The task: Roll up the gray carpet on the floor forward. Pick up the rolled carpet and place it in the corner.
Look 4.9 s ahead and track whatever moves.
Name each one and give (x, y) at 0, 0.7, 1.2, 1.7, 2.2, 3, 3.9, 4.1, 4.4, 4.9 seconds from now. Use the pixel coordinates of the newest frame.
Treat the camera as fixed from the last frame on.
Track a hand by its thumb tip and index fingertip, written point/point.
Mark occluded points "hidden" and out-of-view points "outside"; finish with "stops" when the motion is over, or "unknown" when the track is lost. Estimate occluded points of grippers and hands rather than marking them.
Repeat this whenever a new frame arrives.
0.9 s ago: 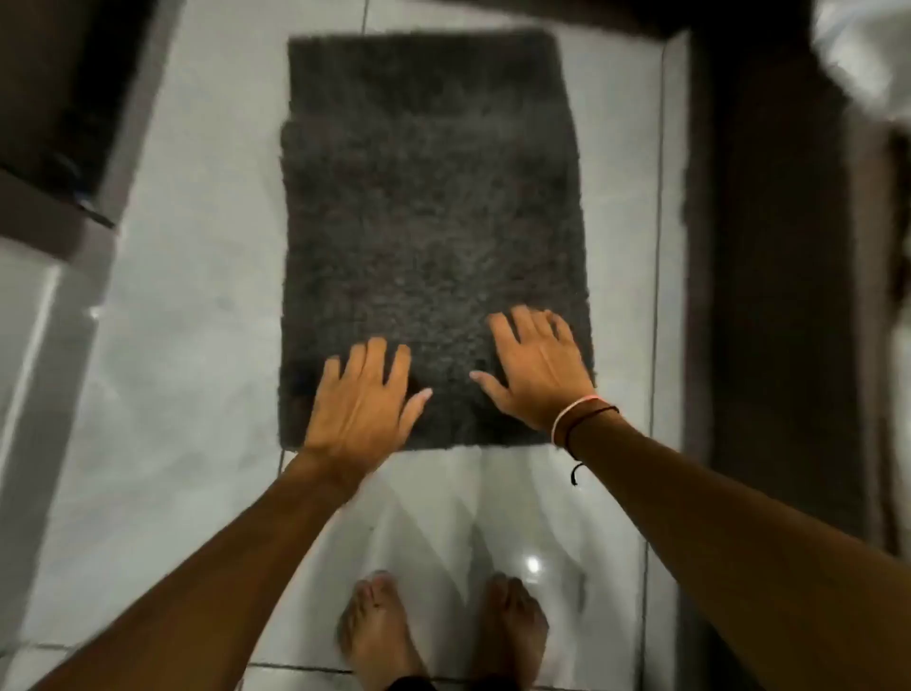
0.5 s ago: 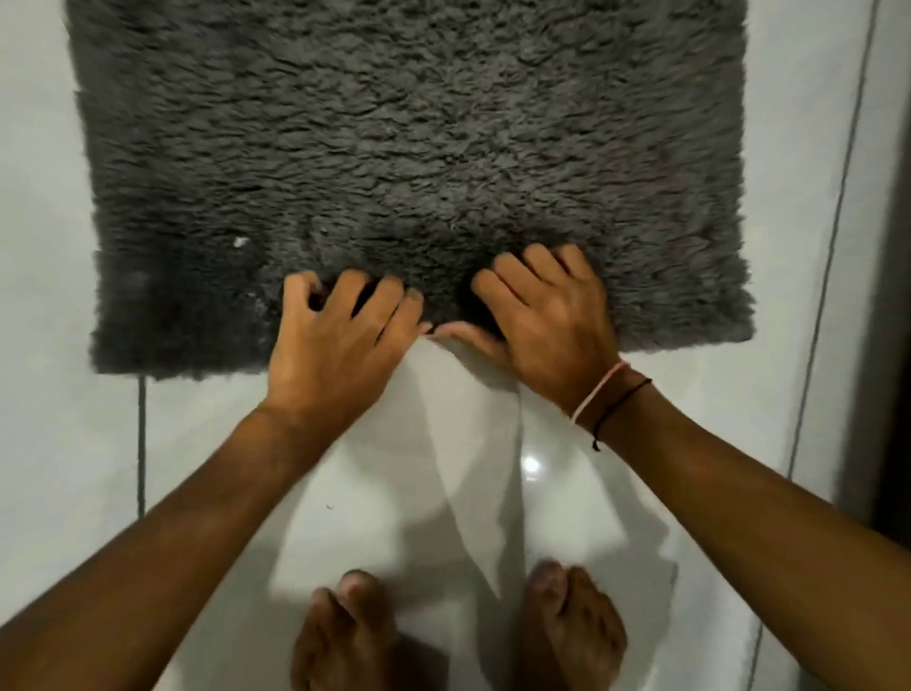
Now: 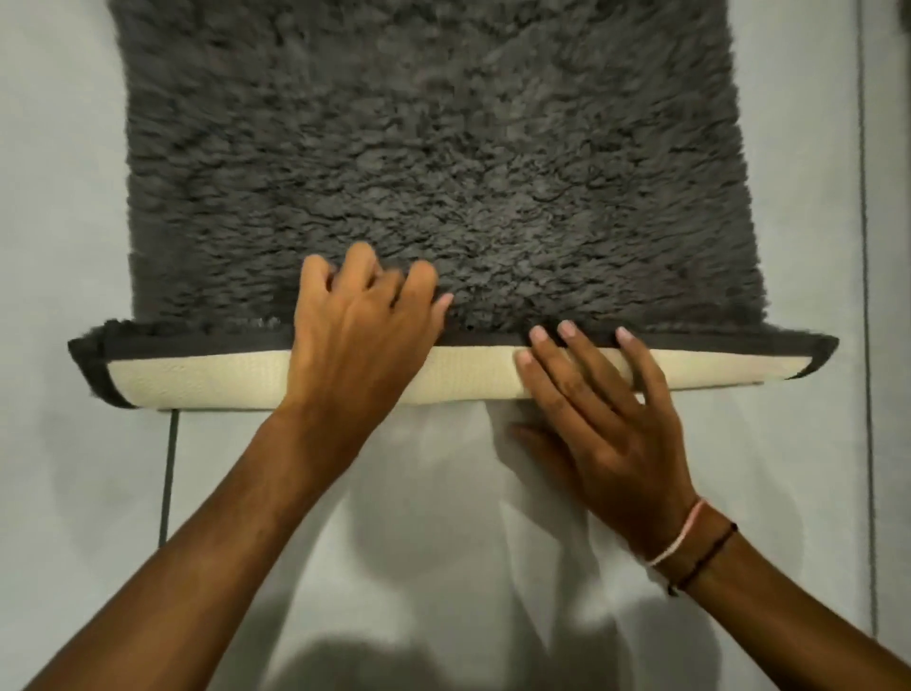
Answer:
gray shaggy carpet with cream backing: (444, 199) (431, 67) outside (431, 198) (434, 116) (435, 205) (426, 83) (423, 72) (424, 34) hidden
left hand: (433, 283)/(395, 297) (406, 187)/(364, 101) (351, 144)/(371, 42) (358, 416)/(394, 306) (422, 333)/(359, 133) (358, 287)/(386, 176) (413, 182)/outside (417, 163)/outside (385, 96)/outside unknown
right hand: (528, 401)/(533, 345) (470, 295)/(517, 173) (499, 174)/(516, 43) (494, 419)/(510, 322) (490, 174)/(516, 126) (483, 296)/(490, 176) (591, 186)/(602, 201) (787, 50)/(682, 146) outside unknown

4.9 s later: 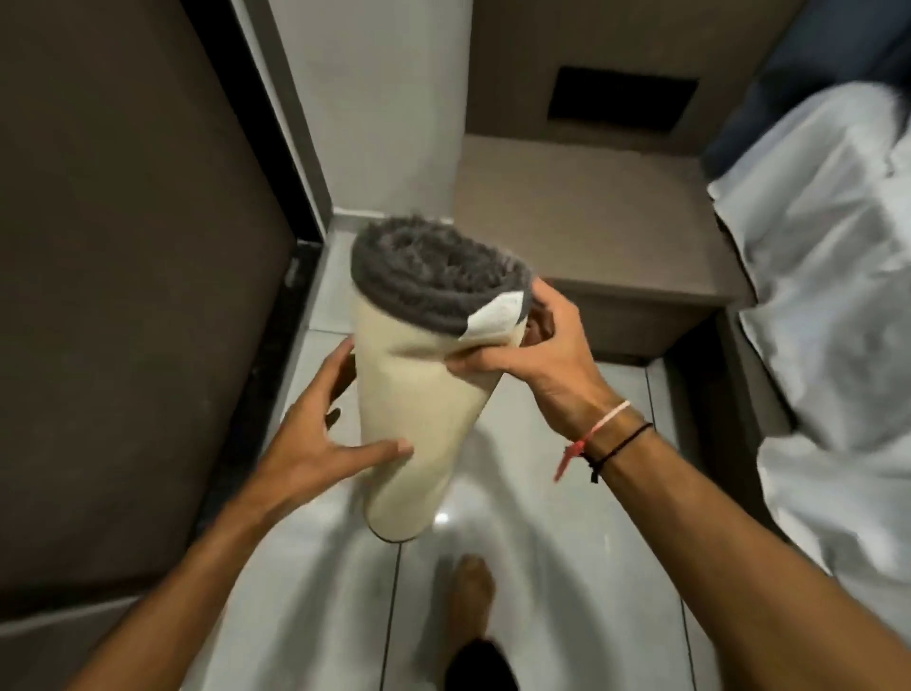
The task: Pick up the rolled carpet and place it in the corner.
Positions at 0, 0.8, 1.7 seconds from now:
gray shaggy carpet with cream backing: (424, 370) (317, 123) (323, 133)
left hand: (414, 459)/(375, 344) (345, 153)/(303, 147) (343, 160)/(308, 155)
right hand: (454, 373)/(472, 293) (343, 107)/(321, 87) (335, 97)/(333, 98)

